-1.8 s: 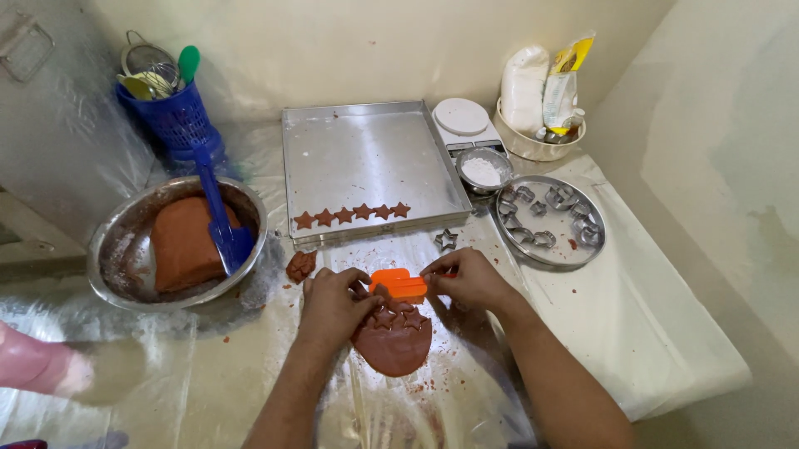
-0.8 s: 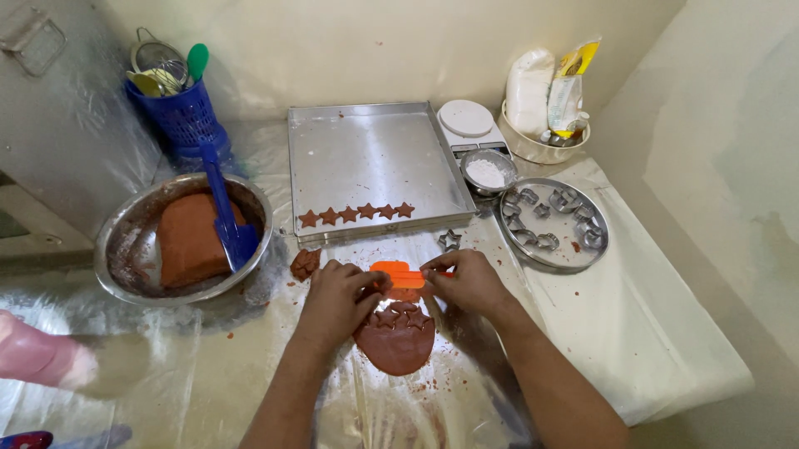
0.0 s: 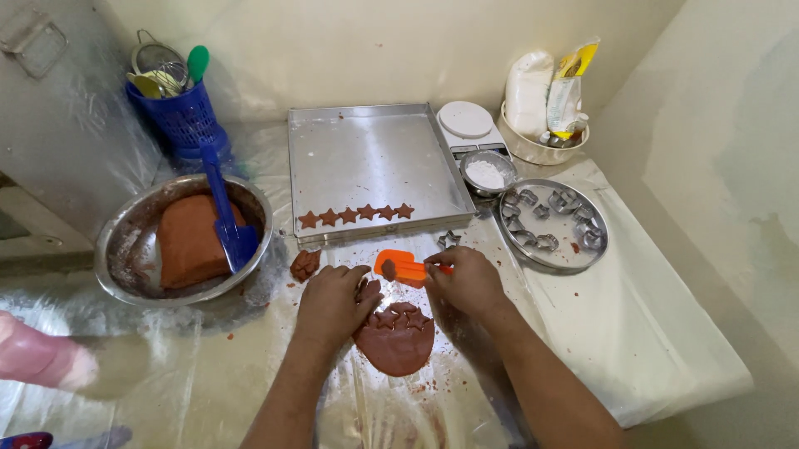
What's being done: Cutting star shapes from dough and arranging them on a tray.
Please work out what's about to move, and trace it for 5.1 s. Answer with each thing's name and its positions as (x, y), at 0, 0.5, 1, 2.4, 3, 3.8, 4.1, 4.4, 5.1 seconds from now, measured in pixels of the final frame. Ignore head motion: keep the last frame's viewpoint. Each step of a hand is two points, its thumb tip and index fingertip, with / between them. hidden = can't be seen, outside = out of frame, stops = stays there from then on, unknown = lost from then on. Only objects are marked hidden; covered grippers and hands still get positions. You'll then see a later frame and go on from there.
orange spatula: (416, 271) (408, 280) (394, 265) (401, 243) (410, 248) (403, 266) stops
small brown dough scrap: (388, 269) (378, 280) (364, 254) (303, 252) hidden hidden hidden hidden hidden
left hand: (376, 297)/(369, 274) (370, 285)/(367, 279) (351, 267)/(350, 255) (313, 253)/(305, 237) (313, 272)/(311, 247) (348, 304)/(340, 286) (349, 307)/(345, 296) (348, 307)/(350, 297) (332, 325)/(331, 314)
right hand: (429, 269)/(431, 263) (420, 281)/(419, 275) (415, 274)/(409, 261) (419, 261)/(415, 243) (430, 259)/(425, 245) (423, 272)/(419, 260) stops

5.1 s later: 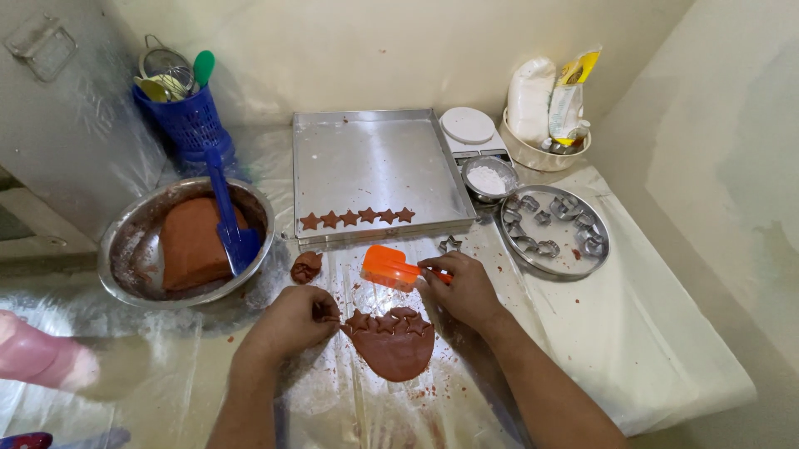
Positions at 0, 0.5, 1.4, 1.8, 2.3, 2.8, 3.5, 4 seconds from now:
left hand: (332, 329)/(332, 318) (336, 334)/(336, 321) (301, 262)/(296, 255) (318, 262)/(311, 257) (325, 262)/(313, 254) (317, 262)/(316, 256) (313, 257)/(306, 245) (306, 257)/(314, 242)

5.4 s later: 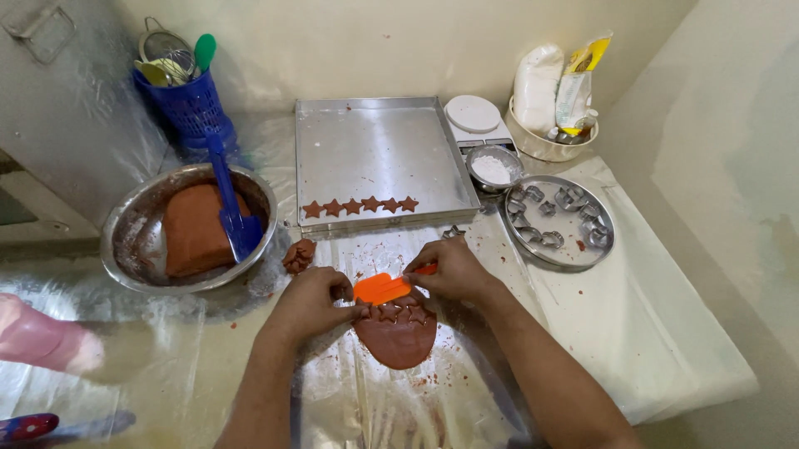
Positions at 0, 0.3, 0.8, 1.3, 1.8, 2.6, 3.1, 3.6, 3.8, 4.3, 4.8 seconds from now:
orange spatula: (398, 284) (396, 284) (395, 286) (406, 264) stops
left hand: (363, 315)/(344, 298) (363, 308)/(348, 274) (364, 317)/(358, 270) (364, 316)/(361, 268) (362, 319)/(366, 274) (365, 317)/(371, 282) (364, 318)/(371, 285) (366, 315)/(373, 292) (366, 323)/(374, 300) (364, 321)/(366, 310) (359, 305)/(359, 276)
right hand: (409, 281)/(410, 273) (408, 279)/(409, 270) (409, 284)/(411, 276) (420, 262)/(425, 256) (417, 265)/(422, 261) (388, 317)/(388, 298) (377, 327)/(381, 306) (379, 325)/(381, 305) (380, 324)/(383, 305) (380, 324)/(384, 306) (374, 315)/(376, 288)

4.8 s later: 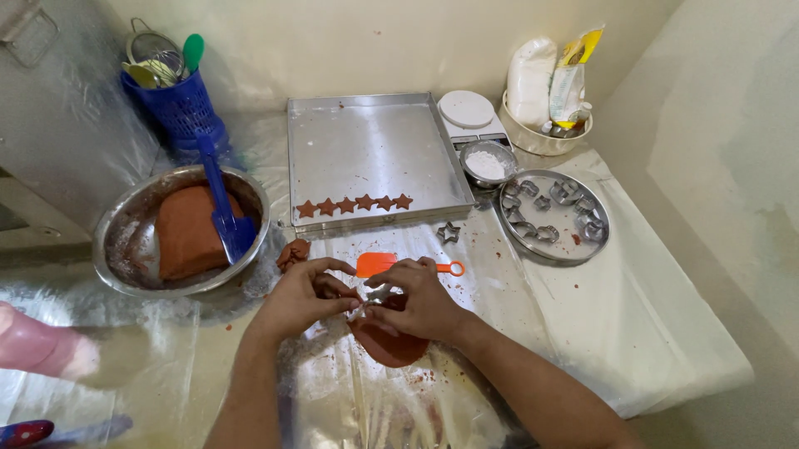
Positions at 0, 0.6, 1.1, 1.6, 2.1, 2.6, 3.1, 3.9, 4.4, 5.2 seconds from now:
brown dough star: (352, 298) (370, 285) (377, 281) (432, 181) (419, 191) (422, 199) stops
left hand: (353, 305)/(353, 275) (362, 296)/(367, 267) (368, 289)/(368, 278) (344, 264)/(341, 246) (342, 264)/(342, 251) (342, 264)/(343, 253) (342, 266)/(342, 255) (366, 316)/(369, 307) (357, 305)/(361, 297) (370, 325)/(365, 314)
right hand: (369, 315)/(370, 287) (381, 288)/(375, 283) (386, 280)/(378, 272) (431, 178)/(430, 173) (419, 187)/(418, 181) (421, 196)/(423, 189) (418, 198)/(418, 192) (426, 268)/(428, 262) stops

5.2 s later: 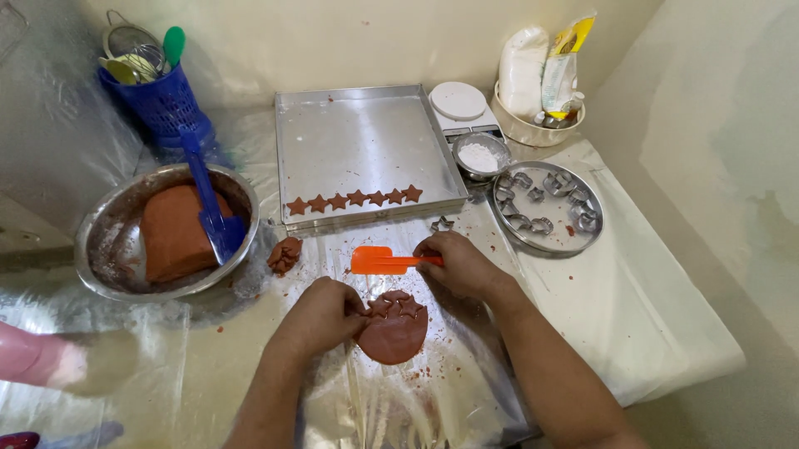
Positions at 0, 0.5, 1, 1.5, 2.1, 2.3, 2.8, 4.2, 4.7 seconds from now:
orange spatula: (396, 261) (395, 261) (411, 248) (473, 318) (432, 335) (428, 328) (428, 311) (418, 262) (441, 236)
flat brown dough sheet: (392, 329) (392, 329) (392, 329) (392, 329) (401, 328) (401, 320) (396, 311) (371, 270) (368, 263)
left hand: (364, 323)/(359, 313) (360, 320)/(353, 315) (365, 324)/(366, 306) (371, 328)/(373, 317) (395, 379)/(390, 343) (387, 359)/(391, 335) (381, 335)/(389, 314) (377, 280)/(383, 264) (370, 265)/(376, 256)
right hand: (421, 266)/(421, 256) (420, 267)/(420, 258) (439, 255)/(432, 244) (493, 305)/(491, 297) (449, 317)/(446, 317) (449, 317)/(448, 318) (450, 317)/(445, 311) (437, 274)/(437, 274) (456, 255)/(450, 258)

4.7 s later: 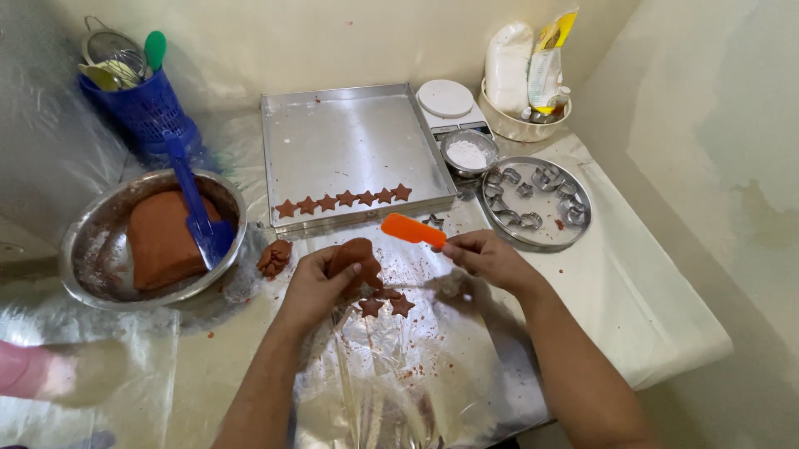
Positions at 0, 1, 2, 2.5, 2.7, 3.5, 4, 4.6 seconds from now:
orange spatula: (428, 234) (413, 243) (413, 279) (413, 273) (409, 280) (402, 271) stops
flat brown dough sheet: (356, 264) (266, 265) stops
brown dough star: (371, 307) (371, 307) (371, 307) (367, 307) (367, 306) (366, 283) (406, 218) (418, 188)
left hand: (358, 267)/(363, 257) (306, 269)/(285, 236) (374, 314)/(364, 302) (377, 316)/(359, 306) (377, 319)/(357, 308) (374, 293)/(369, 282) (364, 278)/(345, 247) (347, 276)/(337, 254)
right hand: (444, 254)/(438, 257) (430, 261)/(433, 257) (427, 271)/(430, 265) (427, 269)/(429, 259) (423, 273)/(426, 265) (404, 270)/(402, 258) (407, 216)/(400, 199) (419, 182)/(419, 176)

